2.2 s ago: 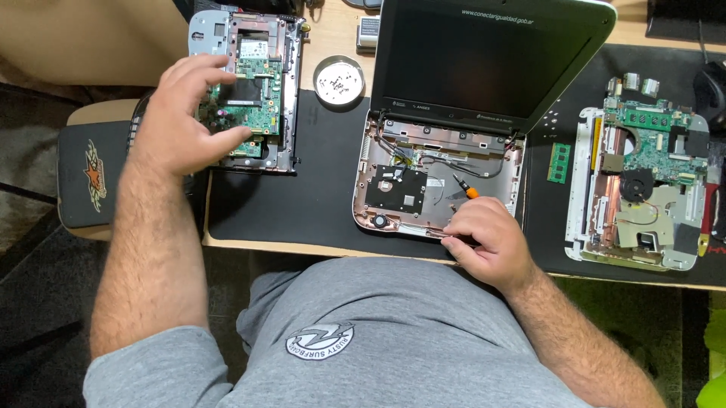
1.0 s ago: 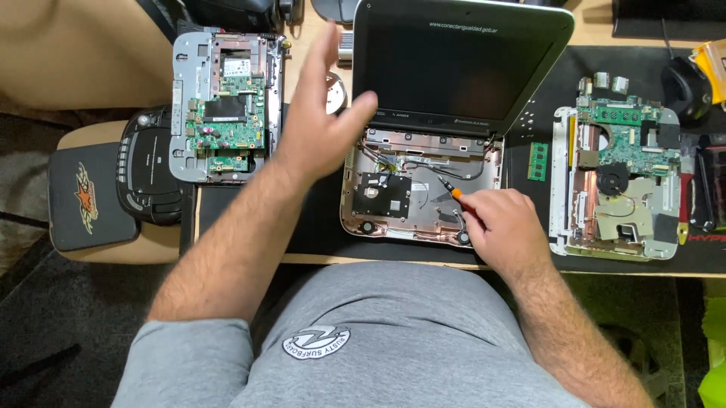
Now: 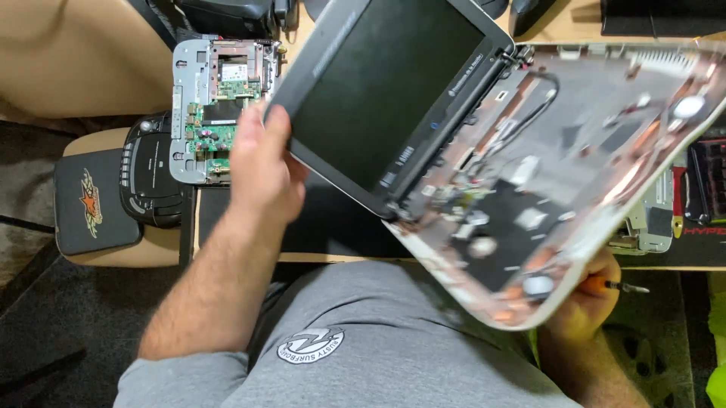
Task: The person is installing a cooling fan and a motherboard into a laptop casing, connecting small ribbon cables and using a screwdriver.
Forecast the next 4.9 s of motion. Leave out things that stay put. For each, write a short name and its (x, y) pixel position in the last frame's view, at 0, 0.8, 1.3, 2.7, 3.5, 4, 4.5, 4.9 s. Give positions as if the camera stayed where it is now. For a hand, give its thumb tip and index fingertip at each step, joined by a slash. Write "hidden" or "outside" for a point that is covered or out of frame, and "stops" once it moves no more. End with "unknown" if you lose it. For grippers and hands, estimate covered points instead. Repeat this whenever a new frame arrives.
open laptop casing with screen: (465, 153) (479, 133) (414, 148) (414, 131) stops
orange-handled screwdriver: (604, 284) (698, 160) (586, 84) (527, 167) (487, 149) (479, 154) (475, 150) (485, 148)
left hand: (285, 105)/(285, 99) (351, 223)/(341, 176) (337, 248)/(321, 209) (430, 226)/(448, 193) (433, 230)/(451, 181) (436, 229)/(451, 181) (437, 226)/(449, 181) (472, 174)/(485, 130)
right hand: (549, 304)/(559, 271) (648, 133)/(684, 124) (532, 87)/(561, 94) (516, 162)/(543, 162) (487, 152)/(508, 143) (477, 159)/(501, 145) (500, 145)/(489, 151) (499, 146)/(489, 142)

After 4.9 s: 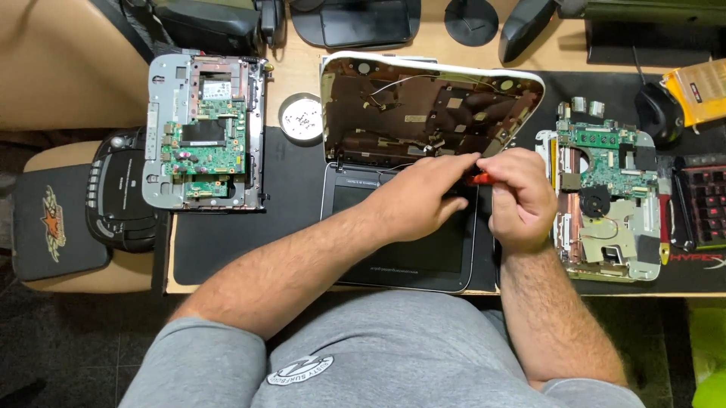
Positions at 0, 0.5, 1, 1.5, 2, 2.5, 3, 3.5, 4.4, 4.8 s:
orange-handled screwdriver: (481, 178) (487, 186) (484, 178) (482, 180) (486, 178) (486, 176) (484, 178) (478, 181) (499, 178) (498, 177)
left hand: (466, 202)/(478, 157) (475, 193)/(477, 175) (473, 182)/(486, 171) (480, 188)/(495, 151) (475, 187)/(493, 151) (471, 189)/(496, 141) (473, 190)/(494, 142) (469, 192)/(489, 142) (444, 197)/(443, 179) (448, 188)/(451, 181)
right hand: (495, 176)/(484, 171) (465, 185)/(483, 180) (494, 179)/(484, 165) (491, 181)/(484, 175) (494, 180)/(485, 175) (488, 181)/(488, 165) (488, 182)/(484, 167) (470, 188)/(486, 173) (496, 174)/(523, 164) (504, 173)/(533, 166)

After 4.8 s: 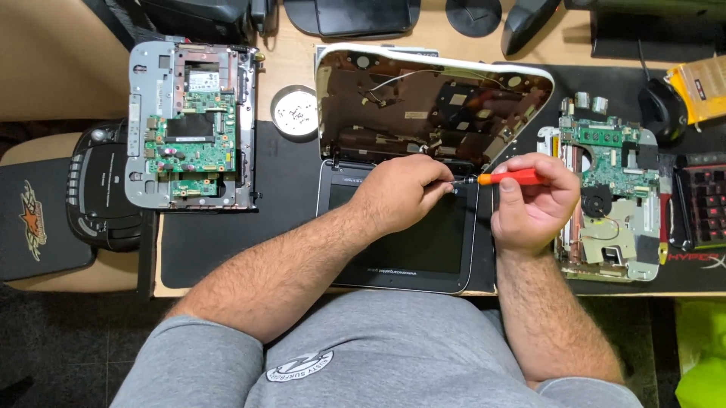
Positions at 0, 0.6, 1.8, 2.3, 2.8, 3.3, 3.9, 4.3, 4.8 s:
orange-handled screwdriver: (501, 178) (493, 207) (476, 208) (463, 208) (461, 209) (434, 202) (372, 170) (376, 170) (367, 164)
left hand: (449, 187)/(451, 180) (462, 201)/(465, 201) (409, 202)/(405, 202) (268, 140)/(265, 145) (276, 140)/(271, 142) (302, 172)/(303, 164) (267, 153)/(273, 149) (268, 159)/(279, 148) (288, 156)/(291, 154)
right hand: (507, 174)/(538, 167) (458, 202)/(474, 201) (447, 200)/(453, 201) (441, 201)/(441, 202) (438, 203)/(440, 204) (428, 209)/(428, 181) (357, 175)/(357, 159) (359, 175)/(359, 159) (360, 170)/(361, 148)

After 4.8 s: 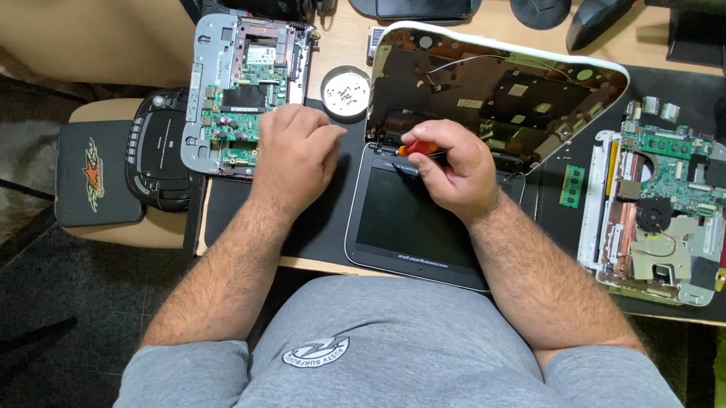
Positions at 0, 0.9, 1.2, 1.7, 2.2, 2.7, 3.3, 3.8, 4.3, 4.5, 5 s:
orange-handled screwdriver: (415, 148) (396, 152) (377, 151) (381, 145) (383, 151) (385, 158) (385, 151) stops
left hand: (335, 135)/(338, 134) (377, 164)/(382, 154) (382, 158)/(376, 155) (379, 152)/(373, 156) (379, 159)/(385, 165) (384, 155)/(386, 145) (394, 153)/(384, 143) (385, 150)/(381, 145) (385, 152)/(386, 144) (381, 158)/(390, 157) (386, 158)/(388, 156)
right hand: (407, 154)/(411, 132) (387, 158)/(385, 136) (371, 159)/(368, 138) (372, 150)/(375, 138) (382, 163)/(367, 155) (374, 166)/(368, 146) (377, 157)/(368, 140) (379, 155)/(369, 146) (378, 156)/(371, 147) (387, 150)/(370, 134) (386, 153)/(370, 135)

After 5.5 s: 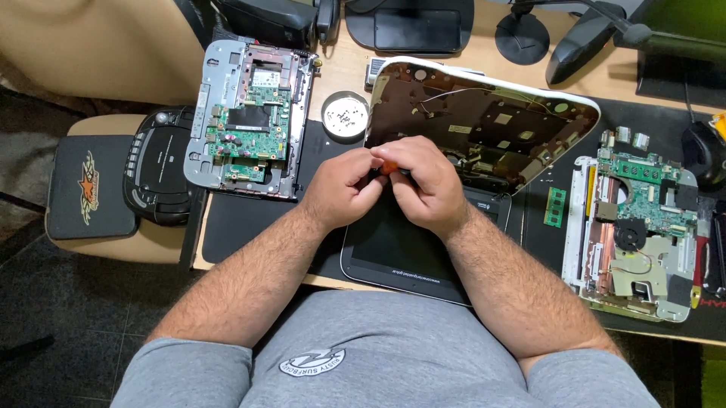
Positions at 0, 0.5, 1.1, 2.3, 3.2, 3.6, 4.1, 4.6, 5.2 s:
orange-handled screwdriver: (387, 167) (393, 162) (401, 162) (403, 184) (399, 198) (397, 206) (395, 194) stops
left hand: (382, 174)/(385, 174) (360, 171)/(368, 162) (376, 178)/(379, 168) (378, 178)/(384, 185) (377, 194)/(374, 196) (371, 200)/(370, 203) (333, 131)/(329, 138) (331, 133)/(327, 140) (338, 136)/(329, 140)
right hand: (389, 169)/(376, 150) (390, 164)/(386, 144) (403, 165)/(404, 144) (378, 181)/(378, 180) (376, 195)/(374, 196) (377, 207)/(377, 210) (377, 197)/(376, 198) stops

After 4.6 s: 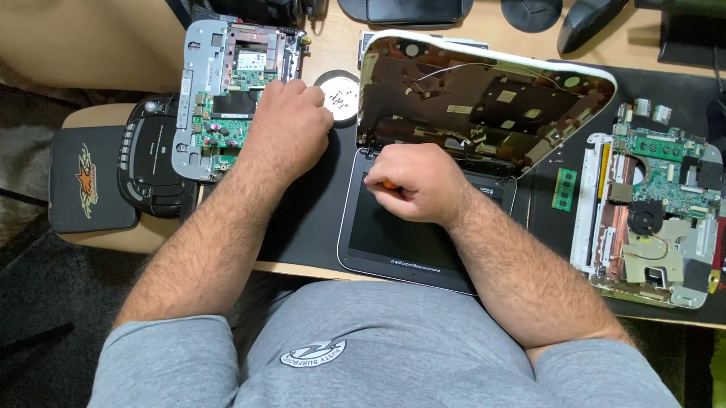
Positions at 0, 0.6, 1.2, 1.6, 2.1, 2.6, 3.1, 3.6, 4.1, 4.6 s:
orange-handled screwdriver: (389, 184) (391, 182) (416, 170) (349, 246) (351, 259) (343, 262) hidden hidden hidden hidden
left hand: (321, 118)/(318, 125) (329, 120)/(320, 125) (324, 121)/(313, 123) (338, 252)/(339, 232) (345, 267)/(340, 248) (344, 265)/(338, 256) (347, 270)/(340, 276) (360, 271)/(338, 263) (352, 267)/(340, 264) (353, 267)/(336, 269)
right hand: (370, 186)/(368, 187) (371, 186)/(368, 186) (404, 184)/(394, 171) (346, 252)/(329, 244) (349, 266)/(338, 251) (343, 272)/(336, 260) (333, 283)/(318, 281) (330, 290)/(317, 278) (331, 299)/(318, 279) (338, 293)/(317, 274)

